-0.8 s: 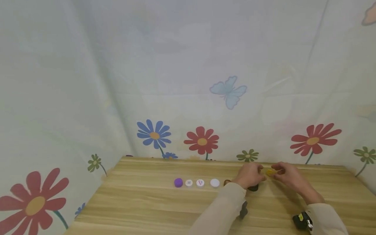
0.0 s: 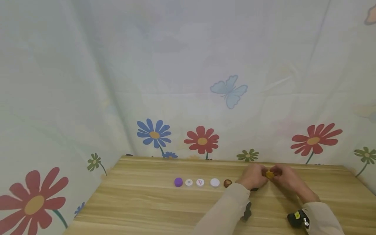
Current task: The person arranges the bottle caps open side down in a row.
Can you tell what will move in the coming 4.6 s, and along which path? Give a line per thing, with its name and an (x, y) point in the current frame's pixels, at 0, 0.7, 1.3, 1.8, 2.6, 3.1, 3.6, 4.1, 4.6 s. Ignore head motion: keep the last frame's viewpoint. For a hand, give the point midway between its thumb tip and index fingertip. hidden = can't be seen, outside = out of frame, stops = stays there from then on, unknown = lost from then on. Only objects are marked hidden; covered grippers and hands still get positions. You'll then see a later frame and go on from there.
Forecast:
yellow bottle cap: (270, 174) (266, 172) (264, 170) (263, 172) (264, 176) (266, 179) (265, 183) (264, 185) (265, 186)
left hand: (262, 172) (259, 170) (257, 168) (257, 170) (259, 175) (259, 178) (258, 181) (258, 183) (259, 185)
right hand: (266, 172) (262, 170) (260, 170) (260, 169) (260, 175) (262, 179) (262, 183) stops

